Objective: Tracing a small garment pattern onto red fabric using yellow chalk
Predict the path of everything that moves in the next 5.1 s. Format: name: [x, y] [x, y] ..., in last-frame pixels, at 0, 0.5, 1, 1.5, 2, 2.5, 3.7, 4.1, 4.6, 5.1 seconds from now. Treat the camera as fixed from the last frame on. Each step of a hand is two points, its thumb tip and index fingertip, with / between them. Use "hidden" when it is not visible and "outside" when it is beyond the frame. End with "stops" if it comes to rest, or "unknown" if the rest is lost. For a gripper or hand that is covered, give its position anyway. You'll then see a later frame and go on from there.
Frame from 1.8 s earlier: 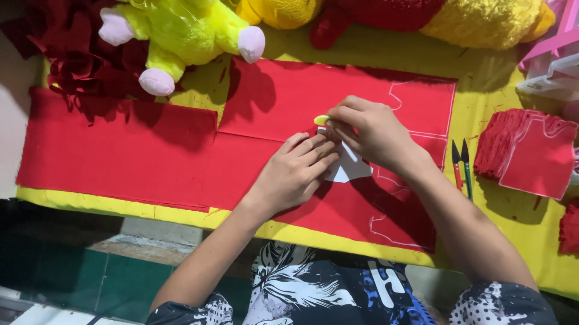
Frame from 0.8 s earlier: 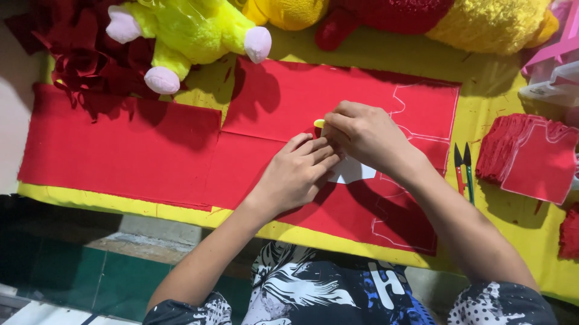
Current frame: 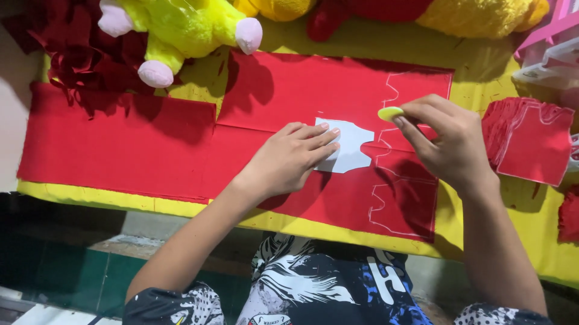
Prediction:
yellow tailor's chalk: [391, 114] [394, 135] [314, 172] [309, 171] [311, 172] [311, 173] [345, 110] [319, 109] [316, 112] [317, 113]
left hand: [311, 164]/[336, 145] [317, 155]/[333, 148] [317, 156]/[330, 149] [317, 157]/[329, 149] [316, 158]/[329, 149] [318, 159]/[326, 149] [315, 155]/[324, 148] stops
right hand: [394, 119]/[396, 113] [400, 143]/[403, 134] [328, 177]/[321, 172] [324, 177]/[319, 172] [323, 177]/[319, 171] [325, 177]/[320, 173] [354, 117]/[351, 112] [331, 113]/[325, 106] [328, 116]/[326, 115] [327, 119]/[327, 118]

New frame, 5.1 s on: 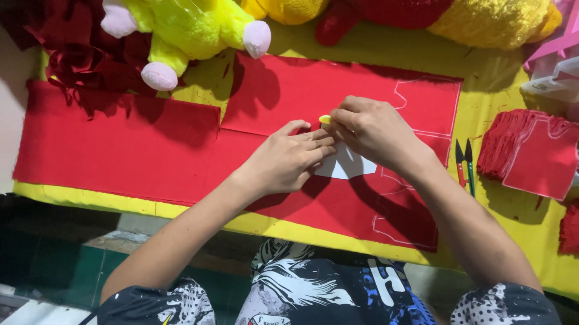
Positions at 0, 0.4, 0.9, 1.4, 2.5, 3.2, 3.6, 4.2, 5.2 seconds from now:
white paper garment template: [345, 162] [345, 162] [345, 162] [345, 162] [345, 162] [345, 219] [346, 224] [345, 220] [357, 163]
yellow tailor's chalk: [326, 119] [349, 139] [318, 177] [318, 177] [384, 173] [381, 184] stops
left hand: [322, 163]/[332, 150] [321, 164]/[331, 154] [327, 168]/[323, 160] [325, 168]/[326, 158] [324, 171]/[332, 158] [311, 222]/[327, 208] [313, 224]/[327, 209] [314, 218]/[326, 205] [319, 166]/[333, 156]
right hand: [336, 125]/[336, 124] [359, 148]/[355, 145] [331, 185]/[327, 179] [327, 186]/[327, 179] [387, 178]/[385, 173] [385, 188]/[382, 187] stops

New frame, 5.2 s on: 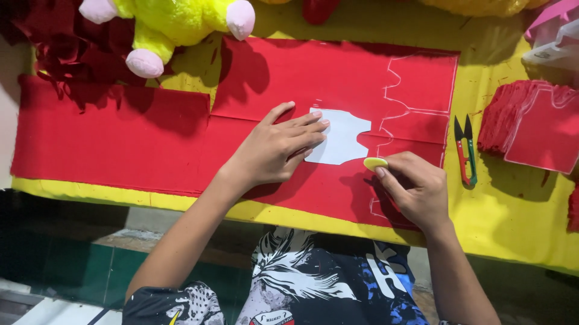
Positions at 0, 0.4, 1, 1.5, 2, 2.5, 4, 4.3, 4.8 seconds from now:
white paper garment template: [337, 136] [339, 135] [340, 134] [340, 181] [343, 186] stops
yellow tailor's chalk: [375, 163] [376, 163] [376, 162] [383, 160] [383, 161] [383, 163] [385, 161] [388, 160] [390, 159]
left hand: [310, 150]/[324, 139] [314, 153]/[326, 139] [315, 149]/[327, 138] [332, 220]/[337, 197] [332, 222]/[339, 201] [330, 221]/[341, 200] [320, 205]/[330, 195] [322, 204]/[331, 194] [340, 216]/[349, 205]
right hand: [377, 167]/[375, 164] [377, 167]/[375, 164] [378, 166]/[375, 163] [384, 169]/[387, 158] [384, 170]/[386, 159] [386, 165]/[383, 164] [389, 163]/[385, 161] [389, 163]/[385, 161] [389, 168]/[391, 157]

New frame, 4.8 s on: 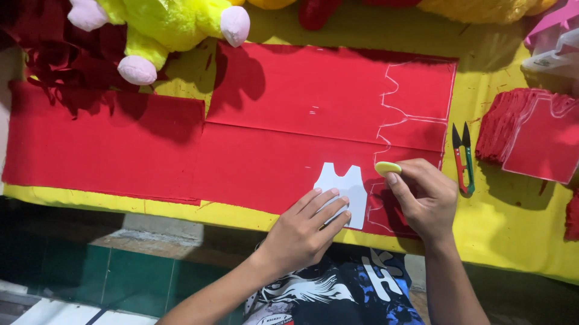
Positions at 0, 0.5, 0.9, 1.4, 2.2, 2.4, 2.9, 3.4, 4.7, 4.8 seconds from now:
white paper garment template: [341, 194] [341, 193] [340, 188] [340, 188] [342, 181] [342, 155] [347, 124] [344, 129] stops
yellow tailor's chalk: [388, 168] [371, 168] [371, 175] [361, 161] [384, 154] [387, 154] [390, 153] [394, 146] [363, 95] [373, 88]
left hand: [337, 226]/[347, 215] [337, 227]/[348, 213] [348, 221]/[356, 202] [340, 214]/[358, 199] [344, 206]/[361, 189] [343, 179]/[361, 163] [347, 148]/[364, 130] [346, 153]/[362, 137] stops
right hand: [388, 178]/[390, 166] [374, 177]/[376, 168] [374, 184]/[376, 175] [367, 169]/[367, 161] [387, 157]/[384, 153] [391, 156]/[388, 150] [393, 154]/[390, 150] [396, 151]/[395, 145] [366, 98]/[366, 95] [371, 91]/[373, 87]

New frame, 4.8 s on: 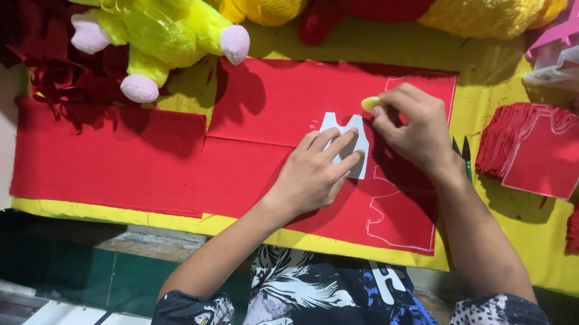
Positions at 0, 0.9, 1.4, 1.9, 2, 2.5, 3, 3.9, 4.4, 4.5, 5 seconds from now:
white paper garment template: [344, 144] [363, 74] [358, 79] [355, 83] [355, 83] [352, 88] [321, 100] [340, 95] [344, 89] stops
yellow tailor's chalk: [372, 104] [393, 88] [398, 85] stops
left hand: [345, 169]/[360, 152] [341, 96]/[350, 100] [335, 101]/[348, 94] [334, 104]/[345, 97] [334, 104]/[344, 96] [333, 108]/[340, 98] [303, 120]/[307, 90] [309, 103]/[320, 88] [316, 100]/[320, 83] [317, 99]/[320, 83] [320, 105]/[322, 86]
right hand: [370, 107]/[372, 103] [396, 89]/[393, 87] [403, 86]/[400, 82] stops

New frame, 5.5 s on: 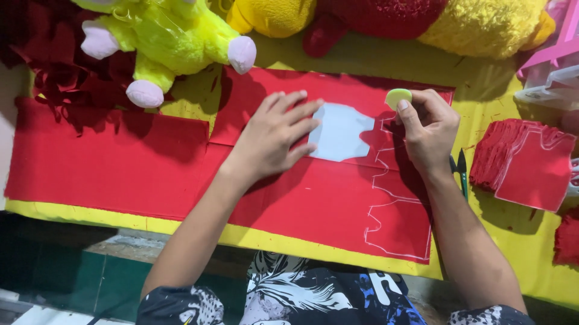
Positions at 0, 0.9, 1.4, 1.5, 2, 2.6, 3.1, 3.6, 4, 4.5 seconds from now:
white paper garment template: [340, 132] [332, 166] stops
yellow tailor's chalk: [398, 98] [334, 131] [314, 126] [314, 127] [311, 127] [315, 131] [341, 127] [361, 141] [369, 133] [367, 134]
left hand: [316, 147]/[318, 124] [314, 179]/[314, 157] [312, 175]/[314, 153] [311, 175]/[314, 153] [307, 173]/[314, 152] [305, 174]/[313, 153] [306, 174]/[315, 154] stops
right hand: [402, 99]/[399, 96] [342, 134]/[338, 129] [324, 130]/[318, 126] [324, 132]/[318, 127] [323, 133]/[317, 127] [321, 138]/[329, 137] [349, 132]/[345, 130] [362, 144]/[360, 142] [370, 134]/[368, 132] [370, 133]/[367, 133]

